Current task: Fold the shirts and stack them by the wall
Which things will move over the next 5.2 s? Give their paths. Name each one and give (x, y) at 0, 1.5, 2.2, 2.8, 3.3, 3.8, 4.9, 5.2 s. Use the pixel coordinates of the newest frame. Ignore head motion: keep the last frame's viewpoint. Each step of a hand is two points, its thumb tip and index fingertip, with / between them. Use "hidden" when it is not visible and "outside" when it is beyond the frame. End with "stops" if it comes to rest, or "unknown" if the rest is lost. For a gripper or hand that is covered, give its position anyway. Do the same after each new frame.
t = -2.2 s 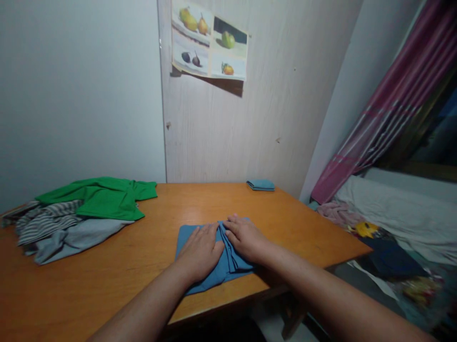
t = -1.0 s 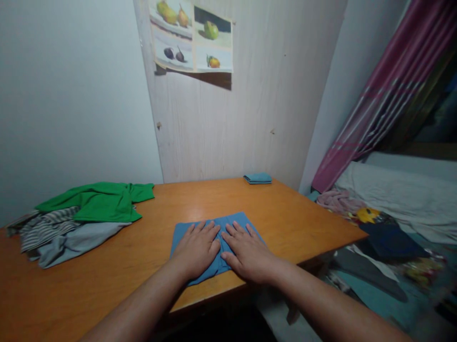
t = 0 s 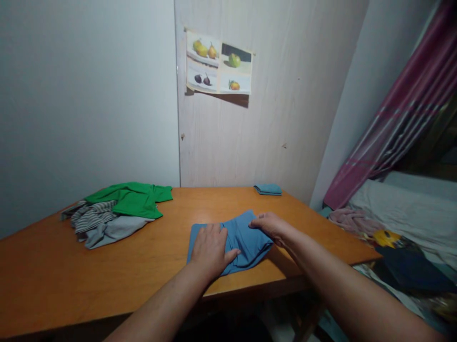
blue shirt: (232, 245) (210, 249) (218, 250) (221, 255) (216, 257) (219, 255) (224, 254) (228, 248)
left hand: (238, 251)/(226, 241) (195, 232)/(196, 224) (199, 244)/(192, 247) (184, 258)/(186, 251) unknown
right hand: (250, 226)/(253, 227) (217, 228)/(211, 225) (249, 240)/(241, 232) (224, 267)/(212, 245) (224, 246)/(216, 239) (224, 250)/(216, 240) (213, 287)/(203, 266) (218, 302)/(204, 282)

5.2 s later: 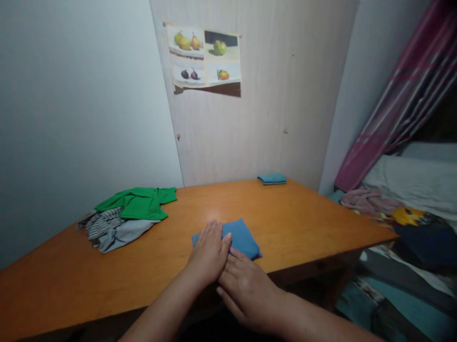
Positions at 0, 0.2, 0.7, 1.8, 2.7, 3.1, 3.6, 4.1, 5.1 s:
blue shirt: (230, 241) (227, 243) (225, 244) (224, 245) (219, 247) (224, 246) (223, 246) (225, 244) (226, 243)
left hand: (229, 237)/(223, 225) (230, 246)/(220, 226) (227, 242)/(224, 225) (229, 249)/(227, 221) unknown
right hand: (221, 294)/(206, 276) (258, 274)/(243, 267) (260, 282)/(248, 272) (245, 233)/(242, 233) (247, 221)/(246, 224) (240, 221)/(244, 227) (241, 222)/(243, 226) (251, 233)/(256, 239) (243, 225)/(251, 229)

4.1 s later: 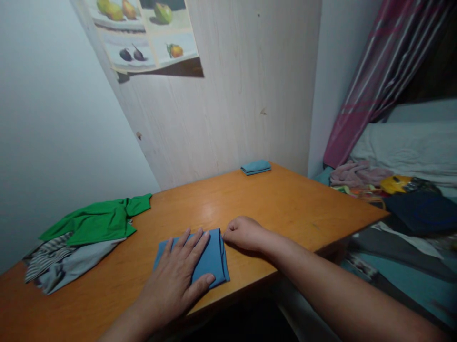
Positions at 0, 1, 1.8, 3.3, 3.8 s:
left hand: (209, 277)/(209, 238) (210, 280)/(215, 246) (213, 281)/(218, 250) (186, 261)/(192, 235) (189, 263)/(189, 242)
right hand: (227, 239)/(233, 246) (216, 232)/(222, 238) (214, 237)/(209, 235) (187, 251)/(203, 229) (187, 252)/(202, 231)

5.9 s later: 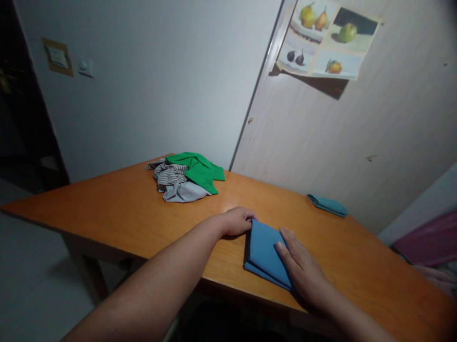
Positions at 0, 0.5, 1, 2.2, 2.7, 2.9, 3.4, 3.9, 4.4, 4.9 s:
blue shirt: (270, 253) (269, 251) (270, 251) (272, 252) (273, 252) (278, 254) (285, 255) (285, 255) (292, 259) (279, 250)
left hand: (253, 229)/(258, 229) (251, 231)/(255, 230) (252, 231)/(254, 230) (251, 227)/(254, 227) (263, 229)/(256, 227) (262, 219)/(258, 216) (298, 265)/(293, 239) (293, 268)/(289, 243) (291, 254)/(288, 247) (292, 253)/(284, 228)
right hand: (278, 247)/(281, 232) (276, 260)/(277, 231) (275, 276)/(264, 249) (274, 288)/(260, 257) (281, 284)/(268, 248) (321, 249)/(304, 228) (379, 280)/(345, 269) (378, 320)/(334, 313) (368, 339)/(334, 336) (327, 340)/outside

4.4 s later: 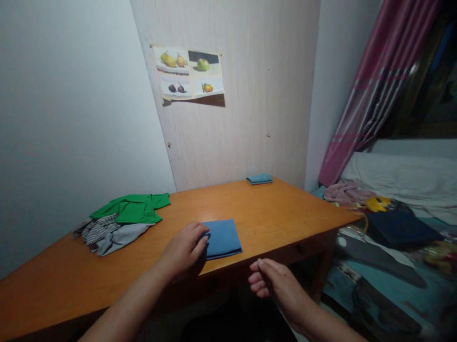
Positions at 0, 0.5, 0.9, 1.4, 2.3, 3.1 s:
blue shirt: (216, 239) (215, 238) (220, 245) (226, 253) (238, 244) (277, 179)
left hand: (209, 238)/(212, 234) (220, 235)/(216, 220) (224, 242)/(218, 229) (225, 248)/(220, 235) (225, 227)/(224, 224) (235, 212)/(227, 208)
right hand: (259, 259)/(252, 270) (244, 276)/(241, 286) (233, 280)/(229, 283) (228, 270)/(222, 270) (240, 247)/(239, 248) (278, 182)/(279, 182)

